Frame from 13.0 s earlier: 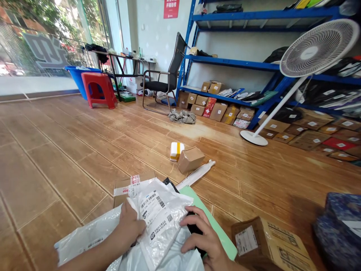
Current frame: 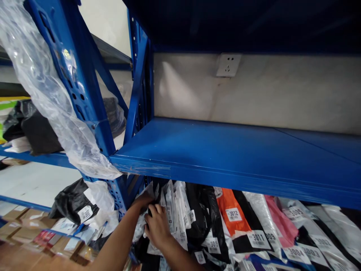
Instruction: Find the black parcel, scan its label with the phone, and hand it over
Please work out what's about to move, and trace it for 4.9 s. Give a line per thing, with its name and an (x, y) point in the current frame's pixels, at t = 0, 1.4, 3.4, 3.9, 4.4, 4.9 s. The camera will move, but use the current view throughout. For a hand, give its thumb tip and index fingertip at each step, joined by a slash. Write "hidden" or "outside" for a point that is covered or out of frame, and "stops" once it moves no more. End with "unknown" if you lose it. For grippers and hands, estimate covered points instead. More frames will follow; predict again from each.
white plastic parcel with barcode label: (145, 207) (148, 214) (148, 220) (149, 217) (151, 224) (152, 218)
black plastic parcel: hidden hidden (143, 212) (143, 204) (145, 206) (146, 198)
left hand: (154, 198)/(151, 197) (159, 223)/(166, 214) (138, 223)/(138, 203) (139, 216)/(142, 199) (144, 217)/(142, 207) (152, 209)/(143, 202)
right hand: (143, 226)/(145, 220) (160, 206)/(159, 202) (154, 208)/(155, 212) (149, 209)/(154, 205) (151, 215)/(155, 209) (171, 234)/(173, 214)

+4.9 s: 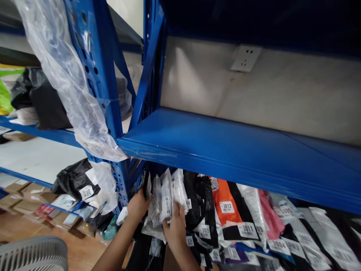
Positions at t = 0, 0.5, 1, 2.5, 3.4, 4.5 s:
white plastic parcel with barcode label: (155, 207) (155, 207) (155, 207) (155, 207) (155, 207) (150, 197)
black plastic parcel: (146, 184) (144, 184) (142, 200) (148, 198) (146, 195) (139, 198)
pale blue-grey plastic parcel: hidden hidden hidden (139, 202) (139, 200) (131, 211)
left hand: (151, 195)/(142, 188) (157, 199)/(144, 186) (133, 222)/(138, 198) (134, 220)/(134, 213) (136, 218)/(136, 211) (160, 212)/(160, 198)
right hand: (167, 218)/(170, 201) (160, 236)/(160, 212) (153, 221)/(148, 209) (149, 210)/(151, 196) (148, 218)/(149, 197) (166, 219)/(169, 215)

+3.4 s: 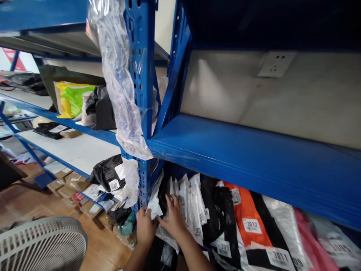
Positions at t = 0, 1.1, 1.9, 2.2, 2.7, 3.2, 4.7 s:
white plastic parcel with barcode label: (172, 197) (167, 198) (167, 193) (168, 193) (168, 191) (168, 191) (169, 204)
black plastic parcel: (164, 196) (157, 197) (157, 197) (157, 197) (157, 197) (157, 197) (158, 204)
pale blue-grey plastic parcel: (155, 199) (149, 208) (149, 208) (149, 208) (149, 208) (149, 208) hidden
white parcel labelled 3023: (196, 205) (197, 199) (192, 205) (200, 202) (189, 214) (194, 204) (194, 204)
left hand: (152, 216)/(152, 210) (175, 215)/(175, 201) (179, 215)/(174, 202) (181, 216)/(174, 201) (177, 215)/(175, 200) (172, 213)/(173, 207) (157, 216)/(151, 203)
right hand: (164, 219)/(166, 198) (182, 224)/(185, 220) (206, 201)/(203, 203) (219, 190)/(218, 191) (178, 194)/(180, 184) unknown

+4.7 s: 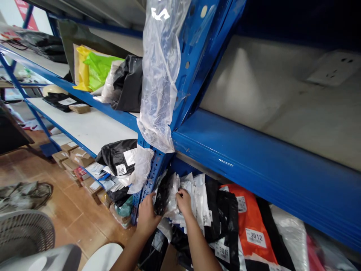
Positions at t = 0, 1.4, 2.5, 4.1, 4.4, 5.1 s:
white plastic parcel with barcode label: (171, 197) (173, 193) (173, 188) stops
black plastic parcel: (162, 196) (163, 192) (166, 197) (166, 197) (166, 197) (166, 188)
pale blue-grey plastic parcel: hidden (148, 204) (154, 194) hidden (155, 203) (157, 193)
left hand: (159, 206)/(154, 193) (165, 201)/(165, 188) (163, 207)/(160, 194) (183, 202)/(185, 196) (151, 210)/(151, 201) (150, 208)/(154, 204)
right hand: (177, 193)/(177, 195) (177, 192)/(176, 195) (170, 225)/(170, 206) unknown

